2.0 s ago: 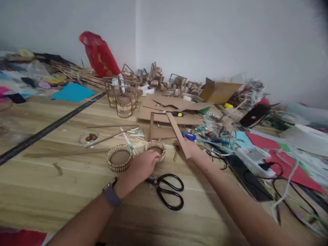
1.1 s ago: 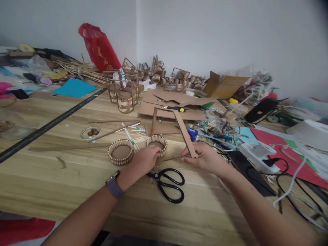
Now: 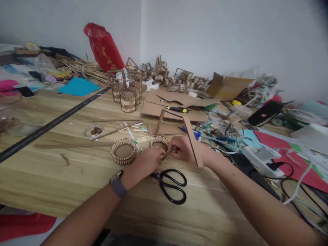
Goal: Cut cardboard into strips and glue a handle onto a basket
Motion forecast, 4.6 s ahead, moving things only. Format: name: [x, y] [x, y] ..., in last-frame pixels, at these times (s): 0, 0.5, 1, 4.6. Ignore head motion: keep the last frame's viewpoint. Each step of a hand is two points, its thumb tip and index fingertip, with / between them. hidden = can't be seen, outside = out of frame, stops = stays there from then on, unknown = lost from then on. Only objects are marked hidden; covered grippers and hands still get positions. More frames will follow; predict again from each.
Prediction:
folded cardboard handle strip: [186, 118] [186, 121] [185, 123] [176, 125]
right hand: [174, 154]/[170, 155] [172, 153]/[169, 154] [172, 153]/[170, 154] [166, 154]/[165, 156]

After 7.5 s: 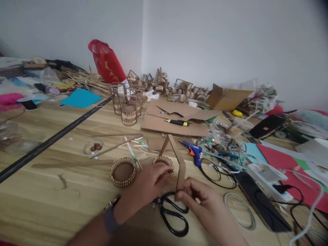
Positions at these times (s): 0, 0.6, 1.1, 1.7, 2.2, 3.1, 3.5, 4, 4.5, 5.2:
folded cardboard handle strip: [181, 162] [178, 163] [186, 158] [185, 158] [185, 157] [187, 157] [185, 155] [184, 155] [185, 154] [184, 153]
left hand: [168, 174]/[175, 171] [167, 179]/[175, 174] [183, 174]/[188, 171] [183, 170]/[190, 169] [184, 171]/[191, 170] [183, 171]/[188, 171] [182, 171]/[187, 171] [183, 170]/[187, 171] [182, 168]/[187, 166] [185, 165]/[190, 165]
right hand: [175, 190]/[183, 202] [173, 175]/[170, 182] [186, 176]/[181, 176] [189, 172]/[185, 168] [190, 170]/[185, 168] [200, 159]/[189, 155] [199, 158]/[190, 156] [199, 157]/[190, 158] [195, 163]/[189, 159] [194, 154]/[194, 159]

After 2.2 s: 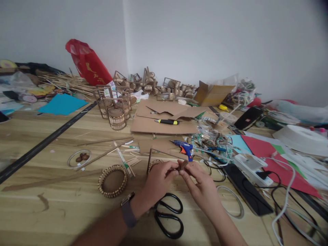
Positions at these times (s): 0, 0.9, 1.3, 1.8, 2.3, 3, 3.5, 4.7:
left hand: [175, 171]/[182, 170] [174, 172]/[180, 171] [173, 171]/[178, 171] [174, 171]/[178, 172] [173, 169]/[178, 166] [176, 165]/[180, 165] [175, 166]/[178, 165] [179, 157]/[177, 158]
right hand: [181, 171]/[175, 169] [188, 159]/[178, 156] [187, 158]/[178, 157] [187, 158]/[179, 158] [184, 163]/[179, 159] [183, 154]/[183, 159] [182, 156]/[182, 157] [184, 160]/[181, 155]

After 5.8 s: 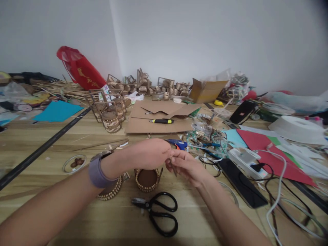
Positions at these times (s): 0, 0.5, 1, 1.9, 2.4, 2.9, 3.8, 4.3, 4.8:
folded cardboard handle strip: [171, 162] [168, 161] [165, 162] [163, 157] stops
left hand: [166, 154]/[161, 168] [163, 149]/[157, 160] [164, 149]/[156, 163] [132, 163]/[132, 153] [152, 177]/[158, 173] [162, 167]/[168, 162] stops
right hand: [170, 159]/[165, 160] [165, 167]/[166, 168] [160, 173]/[160, 174] [162, 168]/[165, 172] [162, 169]/[165, 172] [164, 167]/[162, 169] [163, 166]/[158, 166] [164, 167]/[158, 167] [164, 168]/[159, 169]

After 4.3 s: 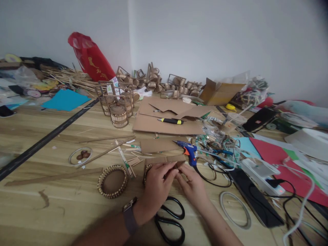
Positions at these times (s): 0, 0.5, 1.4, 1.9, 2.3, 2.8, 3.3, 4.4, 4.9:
blue hot glue gun: [190, 149] [190, 149] [190, 149] [190, 147] [194, 145] [199, 150] [208, 164] [200, 172] [199, 173]
right hand: [174, 171]/[167, 170] [174, 172]/[168, 173] [175, 174]/[168, 170] [189, 155]/[192, 159] [193, 155]/[196, 158] [200, 162]/[195, 162] [201, 172]/[196, 170] [201, 175]/[196, 185] [201, 175]/[196, 185]

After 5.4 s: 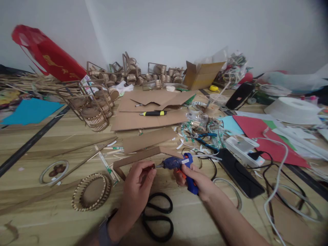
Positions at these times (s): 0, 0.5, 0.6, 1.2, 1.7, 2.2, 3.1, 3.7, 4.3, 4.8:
folded cardboard handle strip: [153, 152] [151, 151] [150, 151] [148, 150] [147, 149] stops
left hand: [152, 169]/[154, 165] [153, 169]/[153, 166] [152, 169]/[153, 166] [153, 168]/[151, 165] [153, 167]/[151, 165] stops
right hand: [182, 165]/[183, 177] [181, 165]/[184, 179] [181, 165]/[184, 179] [180, 165]/[184, 178] [180, 166]/[184, 178] [180, 166]/[183, 178] [183, 167]/[177, 175] stops

